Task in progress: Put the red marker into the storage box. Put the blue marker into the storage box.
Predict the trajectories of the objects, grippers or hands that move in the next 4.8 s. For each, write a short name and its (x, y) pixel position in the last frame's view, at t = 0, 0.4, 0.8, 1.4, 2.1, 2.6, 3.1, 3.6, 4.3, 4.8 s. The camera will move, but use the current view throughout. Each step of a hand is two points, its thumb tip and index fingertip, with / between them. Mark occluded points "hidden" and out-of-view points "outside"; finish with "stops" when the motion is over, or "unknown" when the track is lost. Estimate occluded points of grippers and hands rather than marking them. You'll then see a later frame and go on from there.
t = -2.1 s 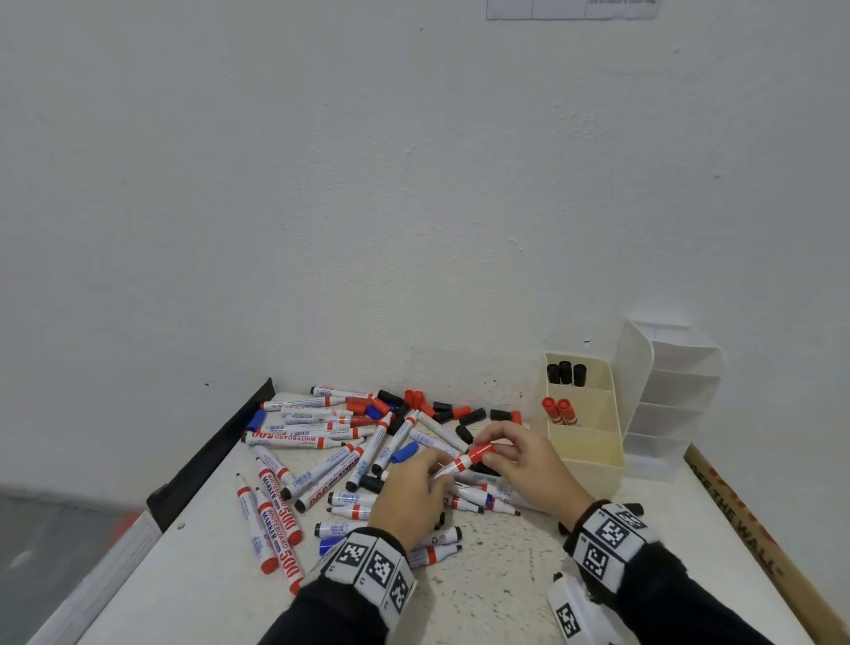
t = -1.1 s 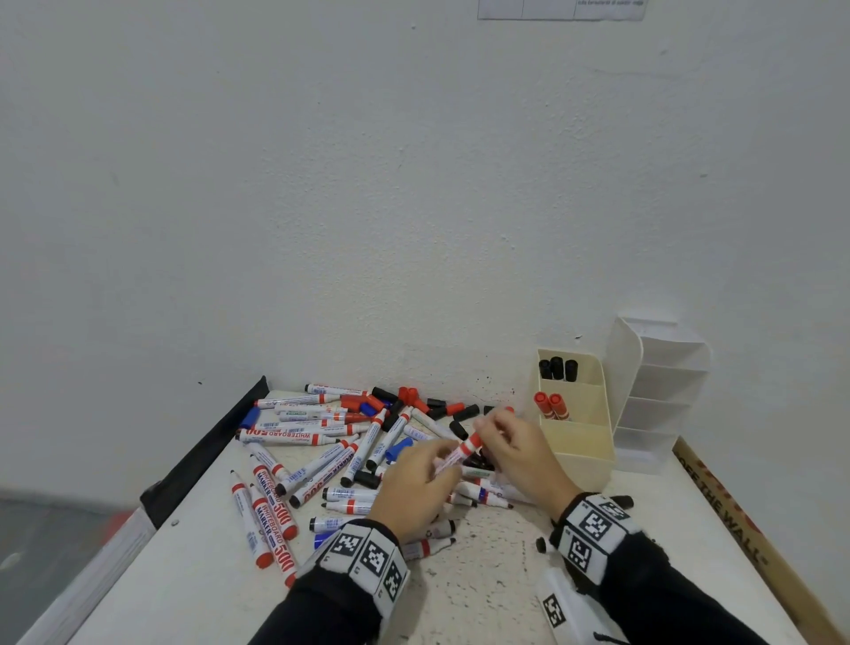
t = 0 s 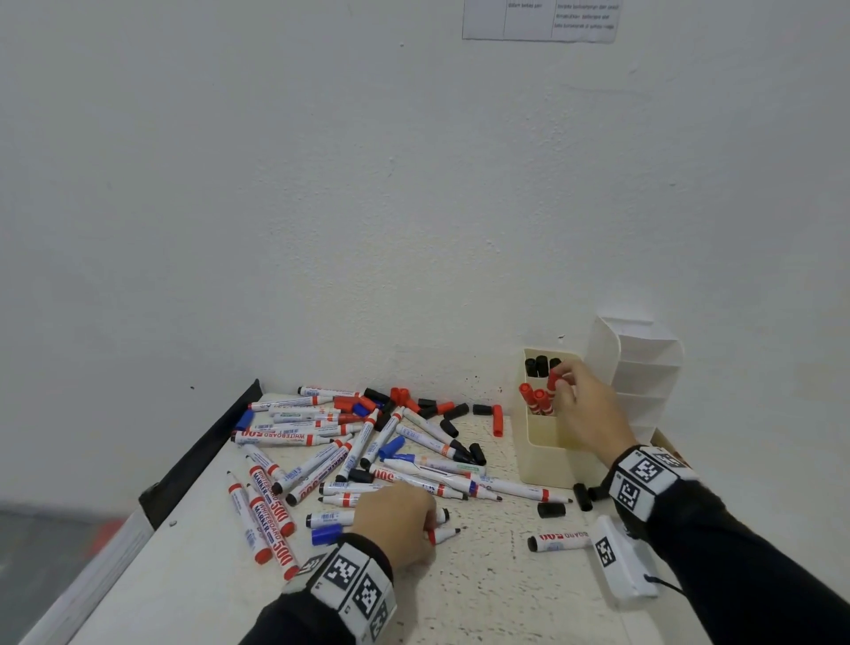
red-capped whiteboard marker: (551, 387) (534, 382) stops
blue whiteboard marker: (433, 536) (434, 525) (425, 524) (414, 464) (321, 463) (331, 463) (342, 461) (358, 467) (375, 461) (382, 456)
uncapped black whiteboard marker: (564, 541) (564, 541) (534, 523) (460, 430) (465, 443) stops
left hand: (434, 537)/(434, 512) (451, 505)/(447, 502) (438, 472)/(432, 465) (422, 448)/(411, 442) (330, 452)/(316, 444) (340, 450)/(332, 442) (352, 455)/(353, 439) (359, 462)/(366, 449) (380, 458)/(382, 449) (381, 460)/(384, 487)
right hand: (560, 376)/(551, 368) (551, 428)/(557, 434) (535, 522)/(526, 517) (472, 458)/(451, 448) (337, 515)/(317, 507) (361, 504)/(362, 493) (398, 428)/(377, 419) (391, 441)/(368, 437) (388, 425)/(400, 466) (386, 428)/(392, 465)

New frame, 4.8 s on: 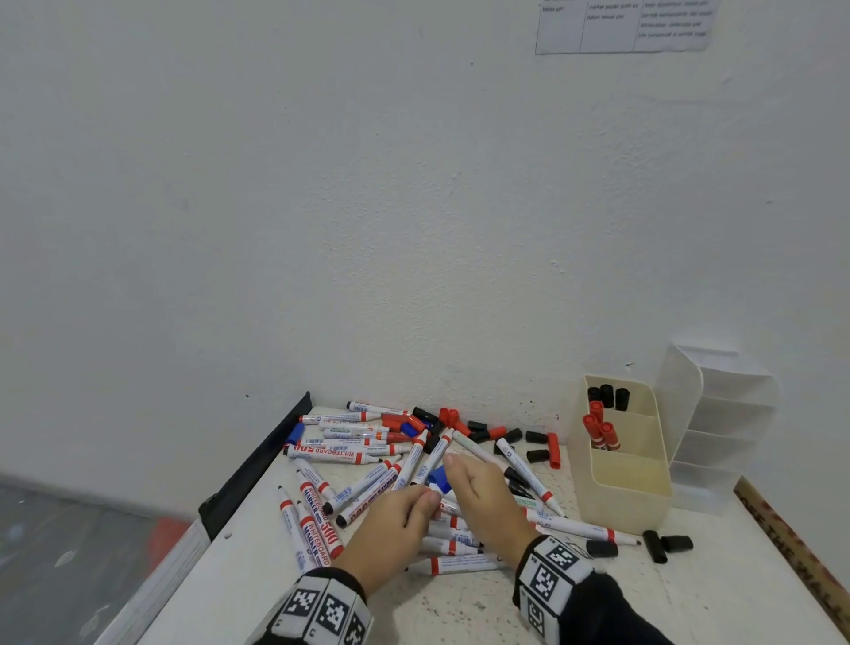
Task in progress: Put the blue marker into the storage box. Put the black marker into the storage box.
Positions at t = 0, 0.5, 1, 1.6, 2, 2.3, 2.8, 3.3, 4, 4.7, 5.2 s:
blue whiteboard marker: (436, 484) (435, 486) (473, 441) (619, 457) (603, 460) stops
black whiteboard marker: (460, 564) (460, 564) (460, 564) (481, 571) (473, 561) (435, 502) (399, 451) (441, 517) (457, 526) (454, 526) (461, 515)
left hand: (437, 490)/(441, 520) (439, 482)/(439, 527) (451, 522)/(425, 445) (455, 569)/(458, 541) (450, 567)/(451, 557) (448, 512)/(450, 498) (402, 454)/(401, 424) (448, 517)/(455, 485) (452, 531)/(463, 510) (450, 527)/(464, 508) (461, 521)/(468, 509)
right hand: (442, 455)/(449, 496) (439, 457)/(445, 496) (524, 406)/(510, 419) (621, 443)/(610, 437) (589, 456)/(594, 439) (575, 454)/(572, 455) (551, 530)/(542, 495) (586, 539)/(577, 515) (497, 519)/(480, 492) (490, 512)/(488, 504) (481, 487)/(489, 527)

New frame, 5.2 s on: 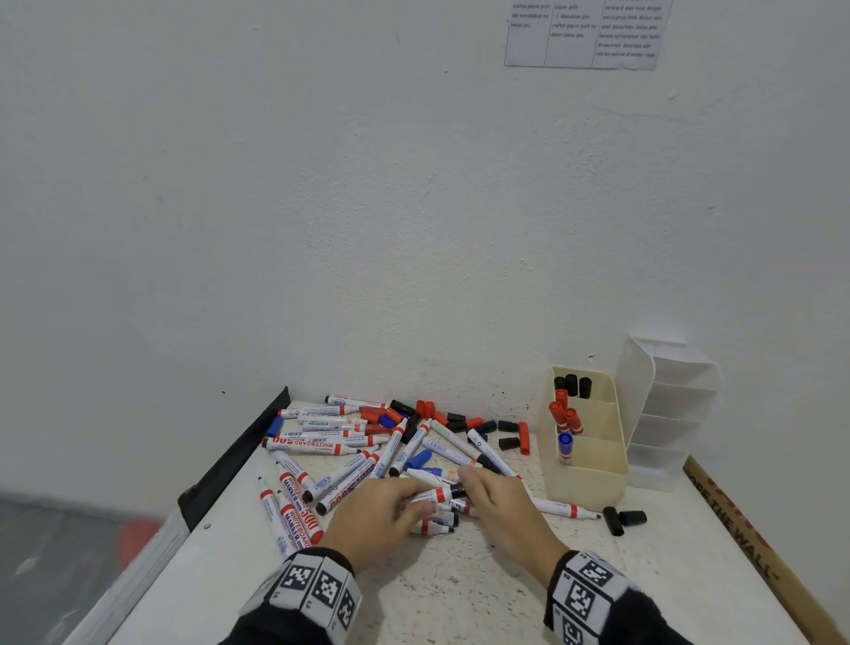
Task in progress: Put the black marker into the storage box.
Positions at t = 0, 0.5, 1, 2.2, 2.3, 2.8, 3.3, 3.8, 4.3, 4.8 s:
black whiteboard marker: (436, 495) (442, 507) (477, 434) (593, 386) stops
black whiteboard marker: (429, 528) (429, 528) (429, 528) (426, 517) (427, 511) (363, 451) (358, 455) (368, 486) (417, 480) (429, 489)
left hand: (436, 501)/(443, 491) (442, 504)/(440, 534) (417, 493)/(425, 499) (415, 518)/(424, 507) (423, 517)/(427, 510) (370, 452)/(352, 424) (372, 457)/(354, 433) (378, 468)/(364, 447) (416, 492)/(430, 472) (415, 491)/(438, 481)
right hand: (455, 468)/(462, 506) (449, 476)/(462, 511) (509, 394)/(504, 407) (581, 387)/(588, 370) (578, 372)/(584, 352) (436, 501)/(426, 495) (398, 492)/(386, 465) (396, 474)/(396, 460) (457, 453)/(446, 435) (451, 476)/(442, 466)

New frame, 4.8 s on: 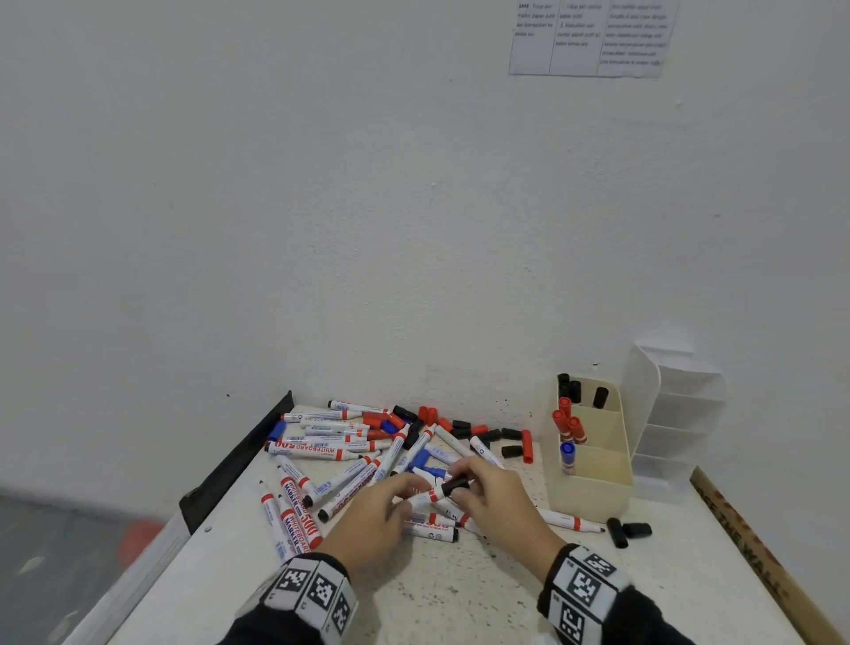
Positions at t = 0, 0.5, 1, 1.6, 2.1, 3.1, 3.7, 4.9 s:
black whiteboard marker: (428, 497) (432, 501) (436, 503) (524, 407) (601, 382) (617, 398) stops
black whiteboard marker: (428, 531) (428, 531) (428, 531) (428, 531) (423, 520) (408, 568) (416, 506) (439, 527)
left hand: (415, 498)/(438, 488) (427, 502)/(431, 508) (431, 498)/(427, 532) (421, 526)/(433, 527) (413, 524)/(437, 511) (421, 531)/(409, 540) (416, 514)/(424, 488) (433, 530)/(446, 521)
right hand: (452, 484)/(442, 474) (450, 465)/(453, 506) (442, 467)/(440, 496) (544, 365)/(535, 363) (607, 362)/(602, 358) (511, 500)/(512, 507) (603, 529)/(602, 519) (461, 536)/(464, 521)

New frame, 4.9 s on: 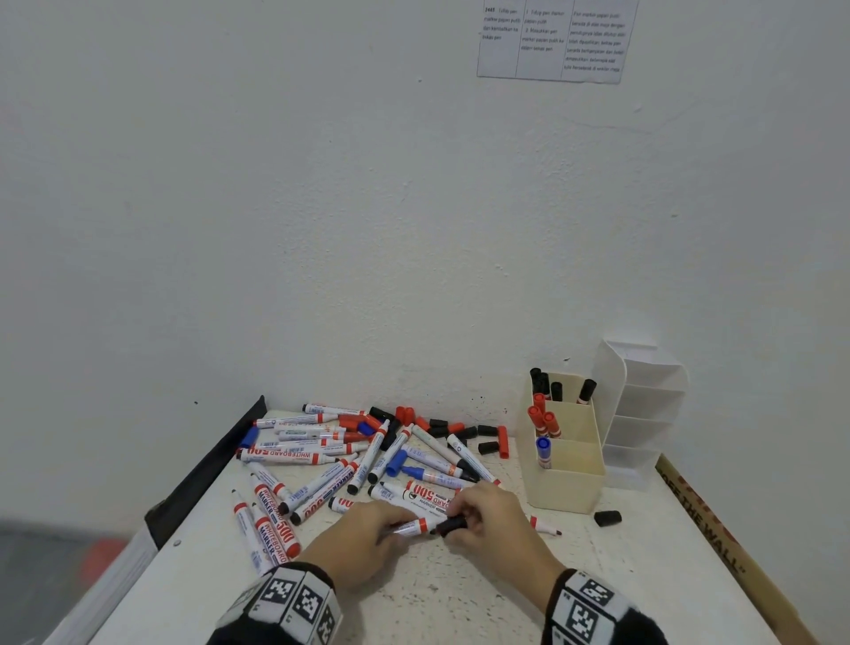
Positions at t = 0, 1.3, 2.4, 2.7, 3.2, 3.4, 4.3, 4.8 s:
black whiteboard marker: (417, 527) (431, 500) (550, 389) stops
black whiteboard marker: (405, 521) (405, 521) (405, 521) (405, 538) (390, 516) (389, 513) (420, 504) (449, 482)
left hand: (411, 529)/(425, 520) (443, 522)/(442, 507) (397, 511)/(413, 494) (405, 520)/(418, 507) (401, 492)/(401, 470) (399, 489)/(400, 471) (407, 503)/(421, 496) (451, 472)/(441, 511)
right hand: (440, 534)/(442, 518) (439, 465)/(443, 479) (590, 411)/(591, 429) (619, 534)/(593, 522) (563, 527)/(555, 530) (500, 509)/(491, 507) (446, 491)/(440, 485) (447, 440)/(462, 483)

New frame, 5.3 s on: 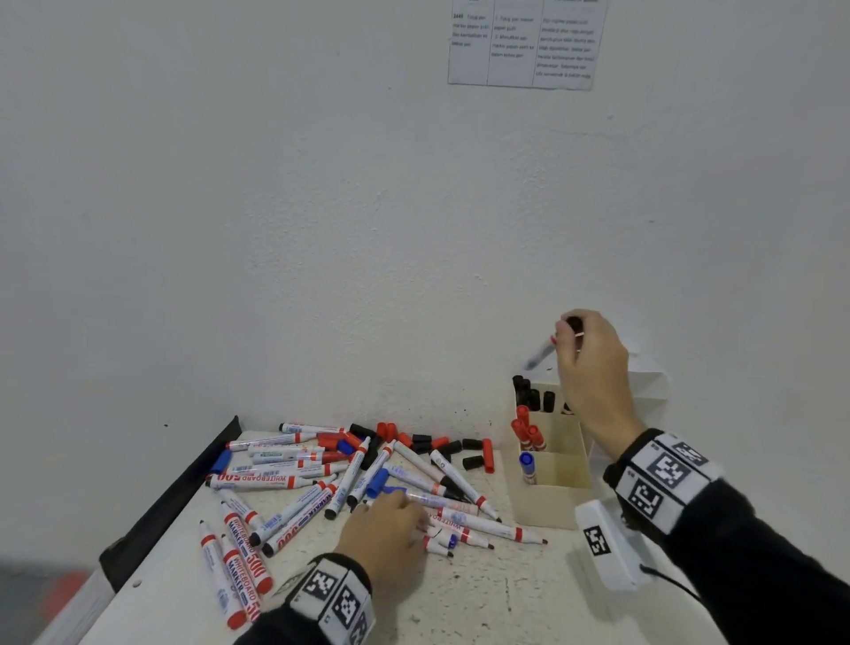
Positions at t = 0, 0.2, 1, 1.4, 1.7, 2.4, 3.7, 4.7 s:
black whiteboard marker: (551, 346) (550, 371) (536, 388) stops
black whiteboard marker: (428, 545) (428, 545) (428, 545) (427, 523) (381, 487) (380, 528) (420, 495) (562, 361)
left hand: (425, 536)/(434, 514) (421, 532)/(435, 509) (428, 534)/(441, 515) (422, 526)/(428, 500) (398, 496)/(394, 476) (410, 498)/(410, 491) (430, 499)/(428, 511) (409, 531)/(412, 515)
right hand: (562, 320)/(555, 318) (560, 350)/(556, 337) (526, 372)/(522, 365) (454, 411)/(443, 420) (458, 476)/(455, 469) (454, 442)/(448, 429) (436, 454)/(441, 496) (572, 342)/(570, 331)

